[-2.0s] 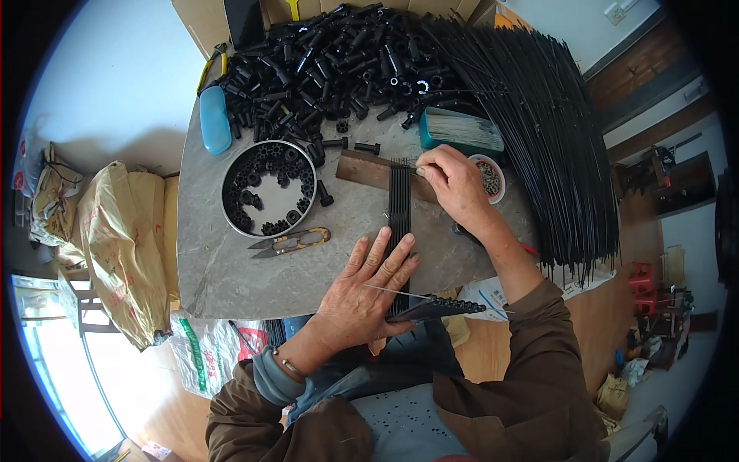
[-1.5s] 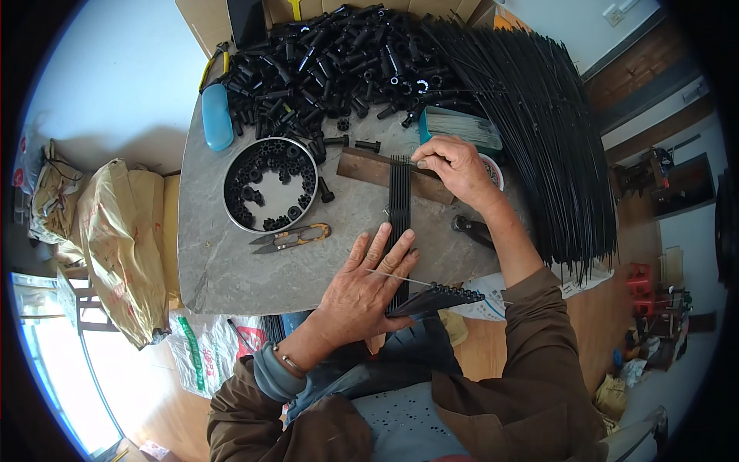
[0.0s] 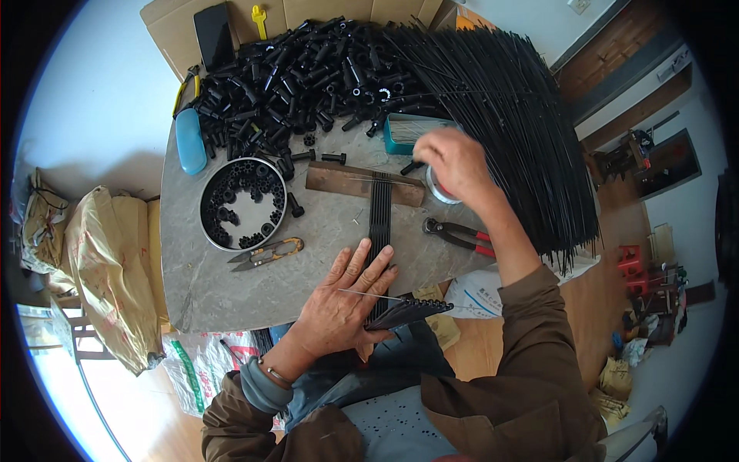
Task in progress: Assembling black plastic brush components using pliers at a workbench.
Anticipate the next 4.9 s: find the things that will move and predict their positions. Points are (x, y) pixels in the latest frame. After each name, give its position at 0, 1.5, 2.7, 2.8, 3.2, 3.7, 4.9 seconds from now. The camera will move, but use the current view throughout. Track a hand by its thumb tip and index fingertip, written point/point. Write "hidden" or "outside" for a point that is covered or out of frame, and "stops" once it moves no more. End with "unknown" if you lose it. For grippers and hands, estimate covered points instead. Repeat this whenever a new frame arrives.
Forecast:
bundle of thin black ribs: hidden hidden (283, 360) (272, 356) (387, 364) (364, 323) (397, 361)
thin metal wire: hidden (373, 181) hidden hidden hidden hidden (416, 331)
right hand: (425, 146)/(426, 144) (397, 172)/(393, 166) (338, 362)/(323, 348) (337, 382)/(331, 374) (385, 381)/(387, 377) (368, 398)/(365, 379) (455, 310)/(404, 300)

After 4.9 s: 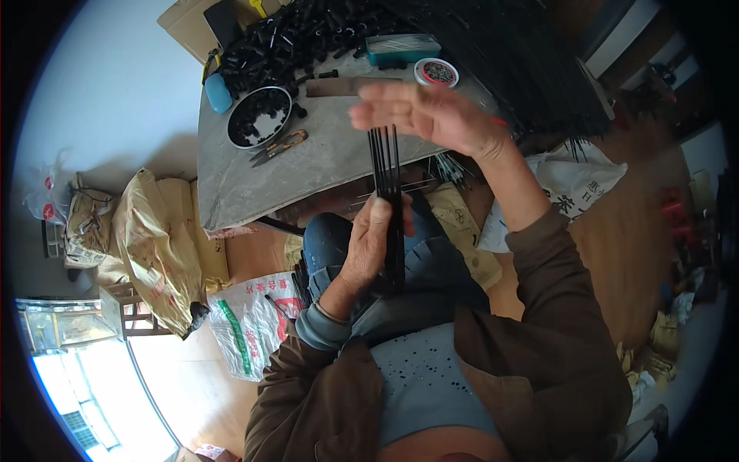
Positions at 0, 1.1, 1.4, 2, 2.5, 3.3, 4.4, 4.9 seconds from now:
bundle of thin black ribs: (393, 219) (388, 254) (388, 258) (398, 223) (398, 223) (395, 228) (375, 250) (378, 256)
black plastic tube runner: hidden hidden hidden hidden (314, 29) hidden (313, 203) (321, 190)
thin metal wire: (406, 185) (400, 188) (399, 189) hidden hidden hidden (367, 188) (369, 191)
left hand: (386, 199)/(405, 197) (372, 212)/(380, 195) (365, 202)/(369, 180) (327, 39)/(331, 30) (319, 34)/(311, 37) (337, 63)/(327, 53) (324, 192)/(335, 185) (337, 184)/(347, 176)
right hand: (406, 116)/(366, 121) (396, 229)/(390, 225) (373, 222)/(361, 223) (389, 199)/(376, 202) (388, 203)/(377, 203) (386, 202)/(372, 205) (360, 213)/(350, 221) (365, 216)/(357, 236)

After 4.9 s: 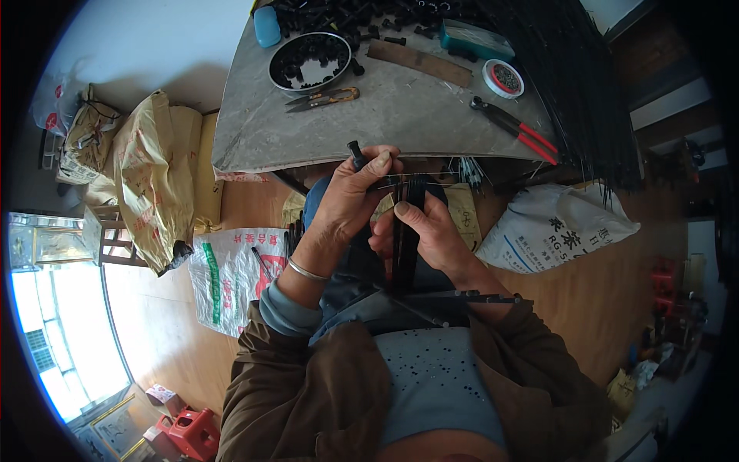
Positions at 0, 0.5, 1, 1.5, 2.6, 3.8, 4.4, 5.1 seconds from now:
black plastic tube runner: (359, 158) (354, 158) (349, 154) (348, 154) (351, 150) (353, 173) (348, 179) (345, 180)
left hand: (380, 157)/(391, 150) (382, 157)/(389, 147) (378, 155)/(382, 153) (378, 153)/(385, 144) (389, 157)/(391, 153) (385, 188)/(388, 176) (383, 184)/(385, 174) (373, 187)/(378, 172)
right hand: (403, 200)/(386, 217) (405, 201)/(387, 215) (401, 201)/(383, 209) (400, 202)/(386, 200) (397, 203)/(390, 201) (396, 201)/(385, 204) (389, 203)/(375, 203) (389, 214)/(374, 223)

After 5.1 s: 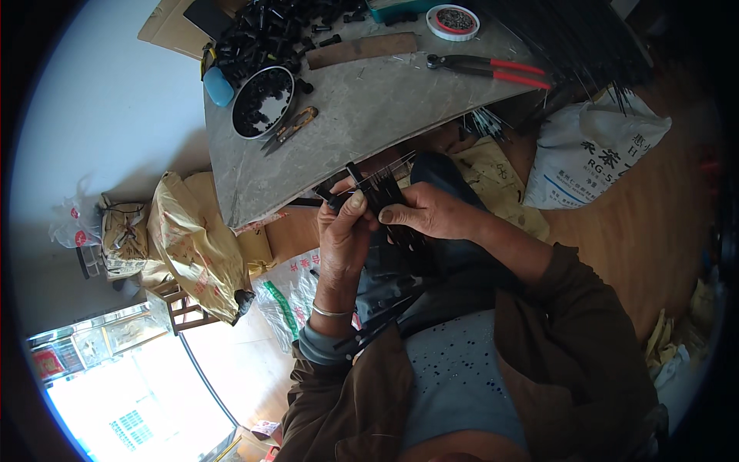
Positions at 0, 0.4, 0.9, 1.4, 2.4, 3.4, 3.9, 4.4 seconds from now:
bundle of thin black ribs: (404, 234) (409, 239) (408, 240) (403, 248) (406, 245) (405, 250) (404, 244) (410, 237)
black plastic tube runner: (330, 199) (334, 204) (340, 207) (352, 169) (350, 148) (352, 161) stops
left hand: (357, 195)/(361, 177) (366, 200)/(368, 182) (371, 197)/(375, 185) (326, 131)/(371, 162) (355, 154)/(367, 131) (338, 157)/(363, 144) (367, 192)/(370, 171) (374, 197)/(369, 170)
right hand: (381, 216)/(378, 225) (386, 217)/(387, 234) (380, 208)/(374, 175) (372, 209)/(369, 191) (372, 199)/(373, 193) (375, 196)/(377, 193) (372, 198)/(371, 198) (380, 215)/(385, 201)

